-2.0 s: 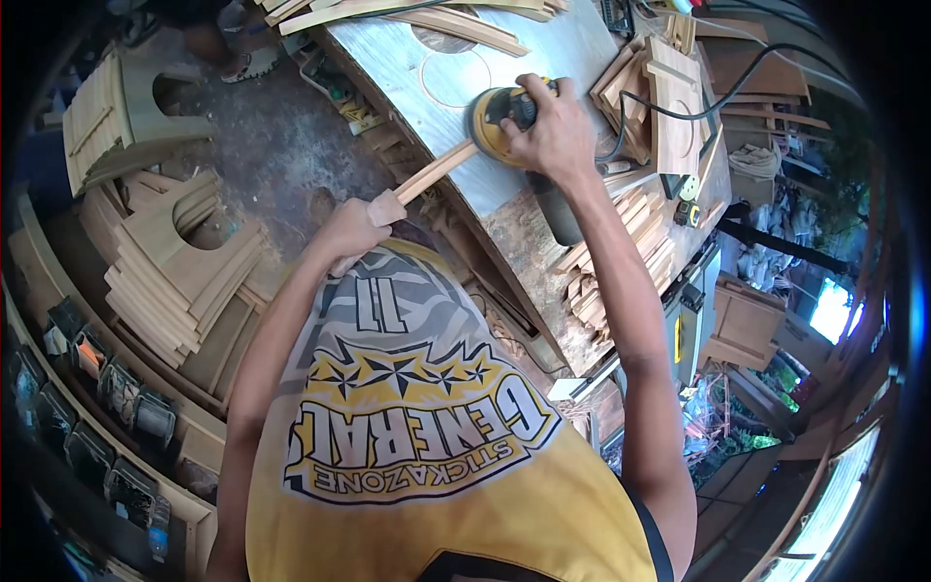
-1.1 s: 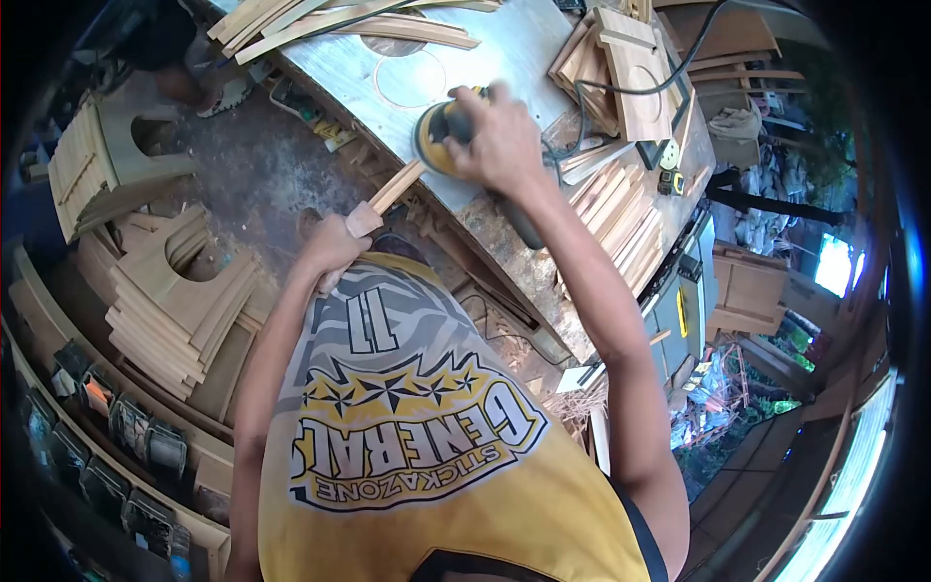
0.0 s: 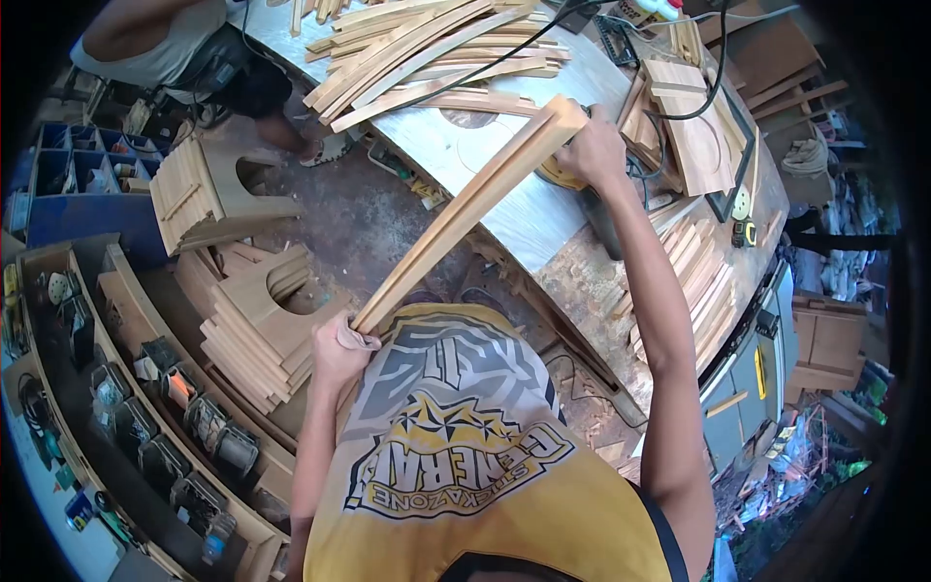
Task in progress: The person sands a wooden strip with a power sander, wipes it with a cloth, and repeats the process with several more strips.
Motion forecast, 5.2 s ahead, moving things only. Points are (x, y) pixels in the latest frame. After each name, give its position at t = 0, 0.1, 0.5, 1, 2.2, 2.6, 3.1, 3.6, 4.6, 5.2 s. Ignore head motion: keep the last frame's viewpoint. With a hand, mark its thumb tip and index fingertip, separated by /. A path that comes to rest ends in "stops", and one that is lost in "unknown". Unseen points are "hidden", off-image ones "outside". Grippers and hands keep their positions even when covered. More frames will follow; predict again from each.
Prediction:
yellow and black orbital sander: (570, 163) (578, 168) (557, 146) hidden (560, 168) (564, 187) (531, 182) (525, 179) (486, 243) (583, 151)
grooved wooden strip: (463, 211) (479, 209) (533, 201) (467, 197) (454, 174) (507, 221) (499, 233) (487, 232) (502, 246) (503, 255)
small beige cloth: (354, 335) (354, 333) (379, 312) (359, 257) (428, 274) (456, 283) (450, 287) (438, 287) (448, 295) (442, 306)
left hand: (374, 328)/(363, 325) (375, 326)/(365, 322) (390, 311)/(381, 297) (368, 259)/(347, 248) (439, 275)/(442, 263) (473, 293)/(462, 285) (458, 292)/(448, 295) (451, 298)/(442, 296) (459, 306)/(451, 301) (451, 316)/(442, 310)
right hand: (556, 140)/(562, 101) (557, 142)/(561, 104) (553, 139)/(565, 101) (543, 178)/(555, 161) (556, 166)/(561, 121) (563, 182)/(569, 139) (530, 185)/(526, 149) (525, 183)/(517, 147) (494, 252)/(477, 218) (581, 147)/(580, 108)

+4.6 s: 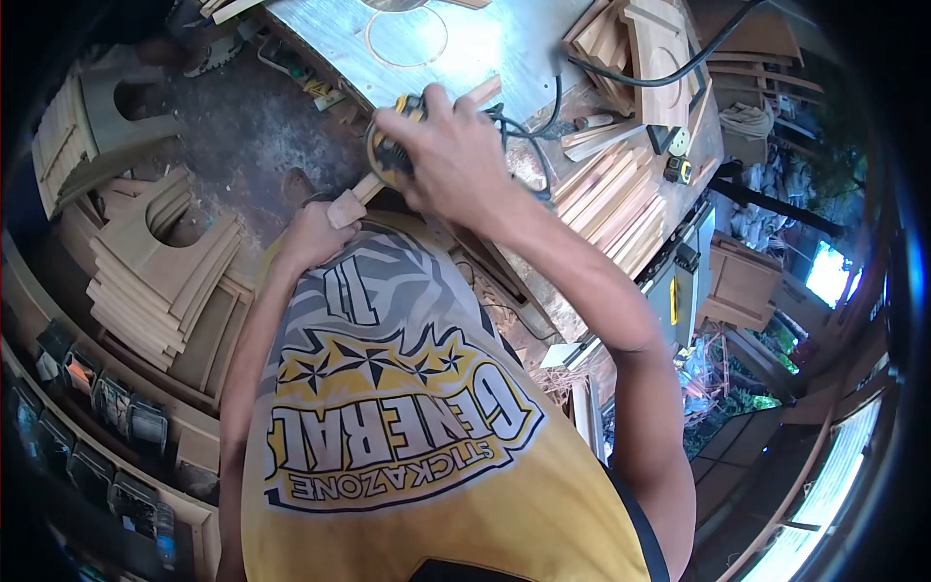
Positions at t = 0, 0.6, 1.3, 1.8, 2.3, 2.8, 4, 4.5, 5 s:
yellow and black orbital sander: (400, 145) (537, 50) (482, 71) (506, 27) (511, 28) (515, 64) (471, 25) (505, 7) outside
grooved wooden strip: (413, 150) (409, 158) (383, 129) (294, 8) (386, 19) (365, 60) (386, 91) outside outside
small beige cloth: (345, 210) (338, 223) (332, 176) (169, 187) (193, 189) (283, 161) (320, 158) (173, 13) hidden
left hand: (358, 223)/(348, 216) (349, 235)/(338, 227) (346, 188)/(332, 186) (208, 165)/(196, 174) (237, 157)/(216, 162) (304, 170)/(291, 169) (325, 171)/(309, 173) (185, 13)/(171, 3) unknown
right hand: (410, 157)/(392, 114) (536, 45)/(545, 4) (483, 88)/(481, 48) (507, 29)/outside (498, 30)/outside (509, 69)/(521, 25) (468, 33)/outside (492, 17)/outside outside

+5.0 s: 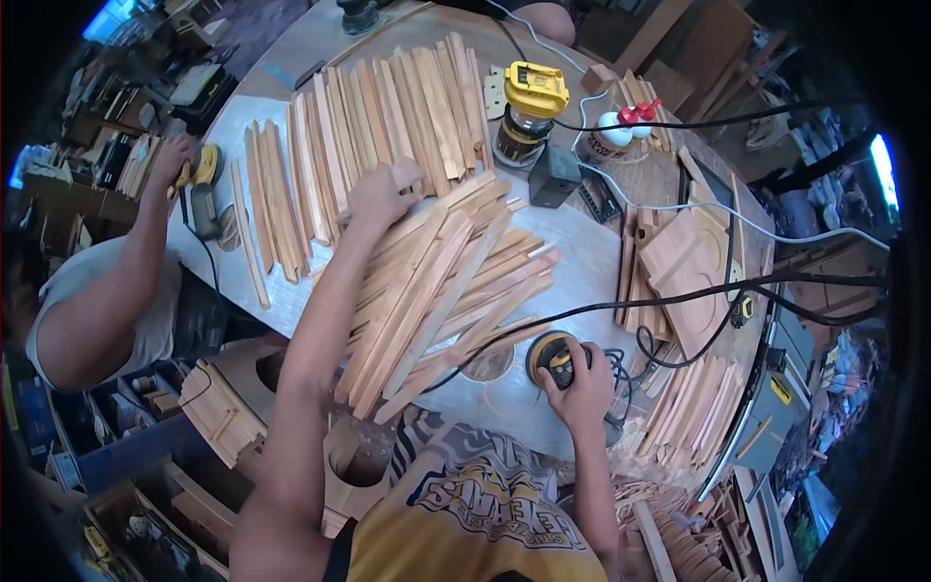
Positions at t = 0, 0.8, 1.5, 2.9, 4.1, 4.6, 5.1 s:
yellow and black orbital sander: (559, 361) (573, 376) (597, 415) (584, 432) (549, 463) (587, 411) (576, 428)
grooved wooden strip: hidden (394, 135) (486, 397) (527, 426) (539, 451) (540, 440) (541, 443)
small beige cloth: (349, 217) (355, 202) (459, 519) (500, 504) (516, 476) (505, 492) (510, 491)
left hand: (409, 193)/(385, 185) (405, 171)/(390, 166) (445, 505)/(479, 470) (514, 508)/(506, 502) (519, 490)/(511, 490) (516, 500)/(504, 495) (521, 501)/(509, 496)
right hand: (545, 371)/(570, 338) (560, 384)/(586, 351) (566, 407)/(588, 370) (560, 440)/(575, 424) (550, 468)/(538, 458) (585, 414)/(584, 393) (574, 431)/(572, 407)

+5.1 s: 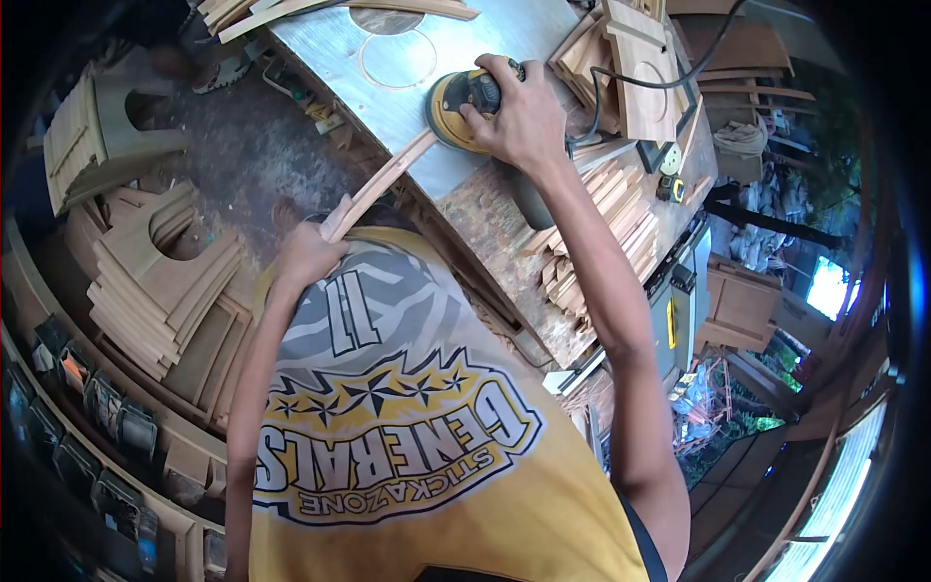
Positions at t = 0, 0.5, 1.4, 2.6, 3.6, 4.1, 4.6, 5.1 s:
yellow and black orbital sander: (473, 105) (480, 84) (399, 141) (500, 30) (523, 46) (523, 46) (497, 50) (452, 70)
grooved wooden strip: (403, 162) (395, 166) (399, 140) (305, 103) (334, 118) outside (366, 65) (406, 116)
small beige cloth: (333, 227) (323, 236) (331, 215) (214, 279) (165, 214) (337, 120) (327, 168) (361, 176)
left hand: (343, 245)/(329, 242) (332, 257)/(319, 252) (342, 233)/(323, 233) (243, 260)/(229, 277) (192, 209)/(182, 190) (335, 135)/(352, 126) (336, 182)/(327, 176) (371, 186)/(341, 194)
right hand: (471, 99)/(484, 54) (476, 75)/(493, 35) (404, 156)/(395, 109) (485, 19)/outside (464, 116)/(476, 114) (351, 150)/(346, 125) (494, 50)/outside (449, 74)/(455, 27)

